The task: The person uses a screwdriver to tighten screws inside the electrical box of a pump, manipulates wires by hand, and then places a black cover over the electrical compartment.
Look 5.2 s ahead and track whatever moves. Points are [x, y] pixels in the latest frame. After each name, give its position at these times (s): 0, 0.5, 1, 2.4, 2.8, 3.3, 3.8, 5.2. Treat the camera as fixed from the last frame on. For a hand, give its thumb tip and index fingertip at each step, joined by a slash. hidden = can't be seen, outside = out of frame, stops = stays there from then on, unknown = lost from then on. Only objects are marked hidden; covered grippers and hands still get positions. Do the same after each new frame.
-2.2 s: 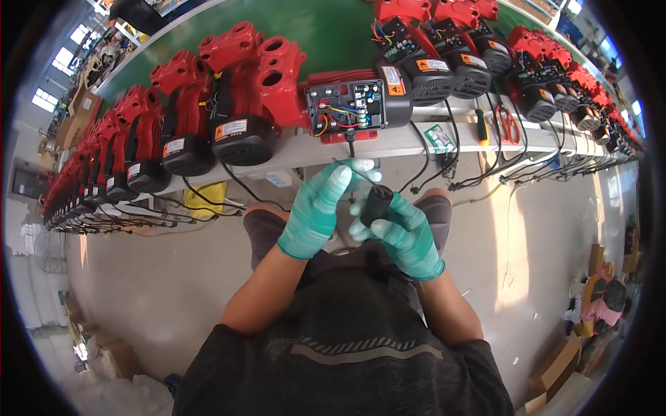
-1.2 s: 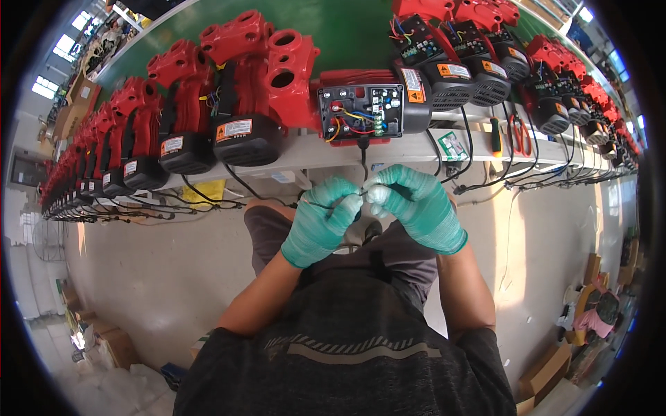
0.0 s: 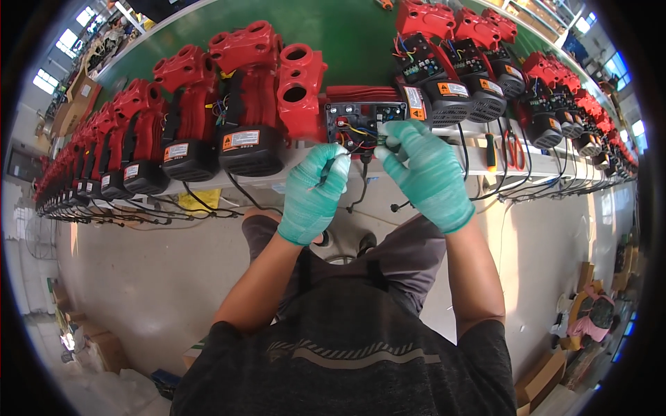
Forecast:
left hand: [345, 162]/[345, 157] [349, 152]/[354, 139] [350, 151]/[356, 140] [357, 148]/[359, 139] stops
right hand: [382, 152]/[388, 134] [375, 158]/[373, 148] [375, 154]/[375, 143] [379, 155]/[378, 143] [374, 151]/[371, 157] [376, 154]/[382, 150] [381, 154]/[380, 141] [379, 147]/[377, 148]

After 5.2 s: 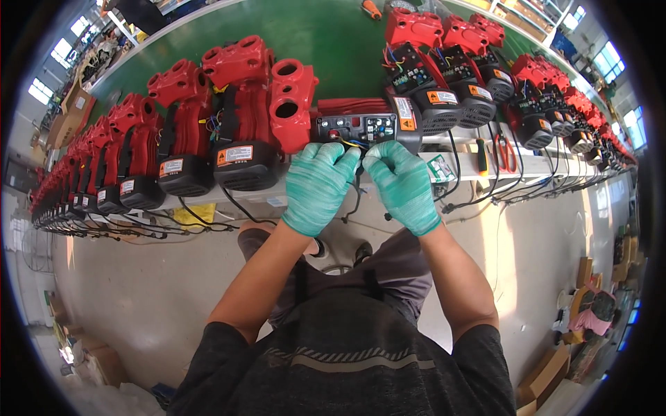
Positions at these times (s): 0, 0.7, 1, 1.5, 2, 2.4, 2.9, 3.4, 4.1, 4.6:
screwdriver with orange and black handle: [482, 161] [482, 161] [482, 161] [482, 161] [482, 161] [482, 161] [482, 161] [482, 151] [451, 241] [427, 223]
right hand: [371, 157]/[369, 159] [369, 163]/[376, 149] [368, 155]/[371, 152] [382, 168]/[374, 155] [375, 166]/[378, 159] [366, 157]/[369, 157] [376, 157]/[386, 157] [477, 153]/[488, 152] [474, 280]/[510, 269] [454, 253]/[476, 246]

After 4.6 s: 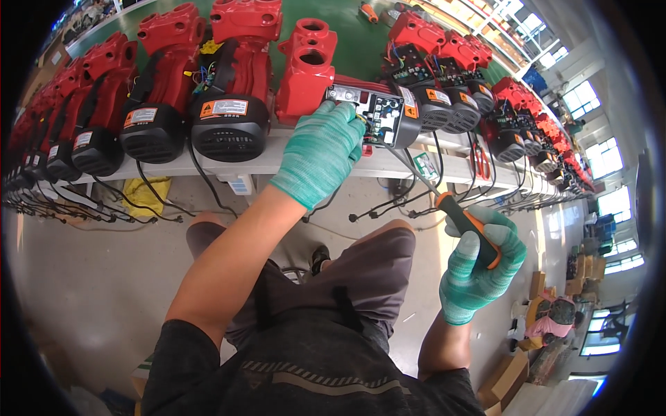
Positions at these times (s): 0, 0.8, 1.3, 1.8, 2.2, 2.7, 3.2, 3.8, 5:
screwdriver with orange and black handle: [444, 201] [441, 203] [425, 185] [430, 186] [430, 193] [429, 197] [430, 198] [422, 203] [430, 196]
left hand: [353, 140]/[353, 134] [353, 142]/[354, 133] [354, 138]/[352, 129] [355, 135]/[351, 128] [353, 128]/[349, 126] [348, 129]/[346, 126] [348, 133]/[344, 130] [341, 133]/[350, 126] [340, 135]/[338, 132]
right hand: [468, 233]/[488, 227] [454, 240]/[480, 236] [431, 231]/[456, 197] [435, 240]/[464, 205] [432, 240]/[460, 217] [445, 243]/[453, 219] [438, 247]/[450, 216] [427, 250]/[439, 229] [441, 243]/[451, 220]

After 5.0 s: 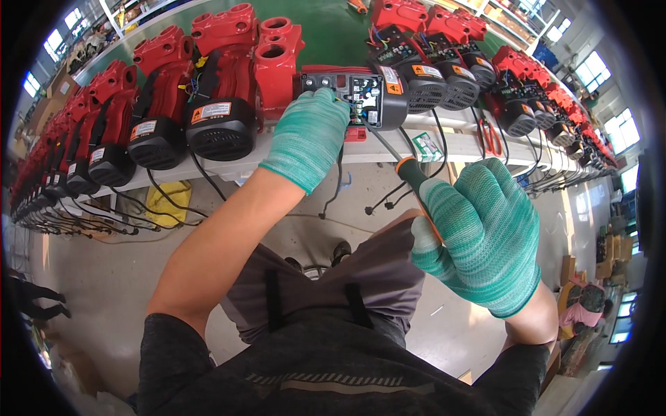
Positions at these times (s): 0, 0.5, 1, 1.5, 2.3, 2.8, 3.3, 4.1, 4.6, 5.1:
screwdriver with orange and black handle: [407, 166] [408, 165] [407, 171] [410, 163] [410, 161] [409, 165] [410, 161] [410, 161] [401, 153] [404, 159]
left hand: [333, 125]/[330, 121] [340, 120]/[335, 117] [341, 121]/[338, 114] [343, 118]/[340, 112] [348, 120]/[345, 114] [346, 121]/[344, 113] [347, 120]/[345, 114] [345, 125]/[347, 113] stops
right hand: [429, 219]/[431, 189] [428, 213]/[425, 179] [429, 227]/[424, 189] [439, 215]/[437, 182] [423, 220]/[434, 196] [422, 228]/[430, 202] [423, 228]/[438, 197] [443, 235]/[427, 215] [446, 226]/[420, 194] [438, 228]/[426, 179]

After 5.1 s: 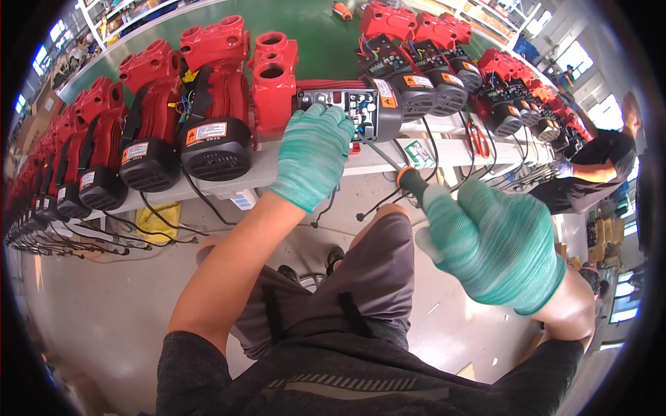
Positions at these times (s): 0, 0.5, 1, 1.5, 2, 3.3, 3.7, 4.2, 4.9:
screwdriver with orange and black handle: [407, 178] [400, 181] [404, 176] [404, 179] [431, 170] [406, 188] [415, 181] [399, 187] [393, 185]
right hand: [440, 240]/[430, 198] [424, 245]/[432, 197] [424, 237]/[426, 191] [434, 228]/[425, 193] [458, 213]/[441, 180] [427, 235]/[433, 218] [437, 223]/[435, 210] [424, 224]/[405, 225] [408, 228]/[397, 218]

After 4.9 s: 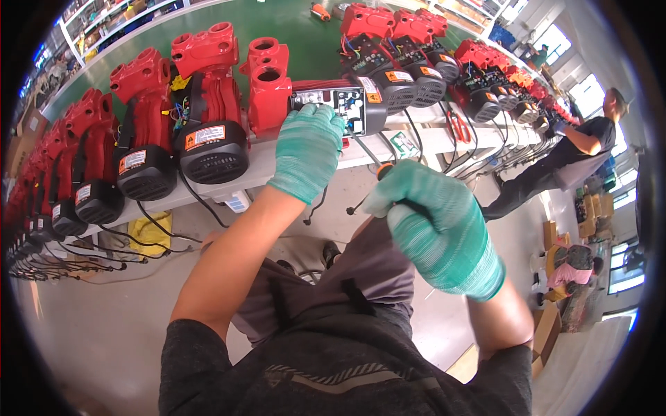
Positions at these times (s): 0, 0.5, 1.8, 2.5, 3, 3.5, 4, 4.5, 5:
screwdriver with orange and black handle: [387, 173] [398, 172] [399, 169] [410, 218] [401, 215] [406, 208] [381, 194] [480, 186] [474, 176]
left hand: [333, 139]/[335, 128] [334, 139]/[334, 126] [332, 141]/[330, 131] [319, 131]/[320, 124] [315, 147]/[315, 122] [302, 161]/[306, 147] [312, 163]/[311, 157] [315, 170]/[311, 153] [308, 137]/[308, 124]
right hand: [404, 209]/[393, 202] [435, 199]/[413, 202] [404, 227]/[389, 211] [412, 256]/[407, 245] [402, 244]/[399, 235] [410, 233]/[412, 217] [369, 193]/[368, 183] [525, 153]/[523, 141] [501, 176]/[497, 175]

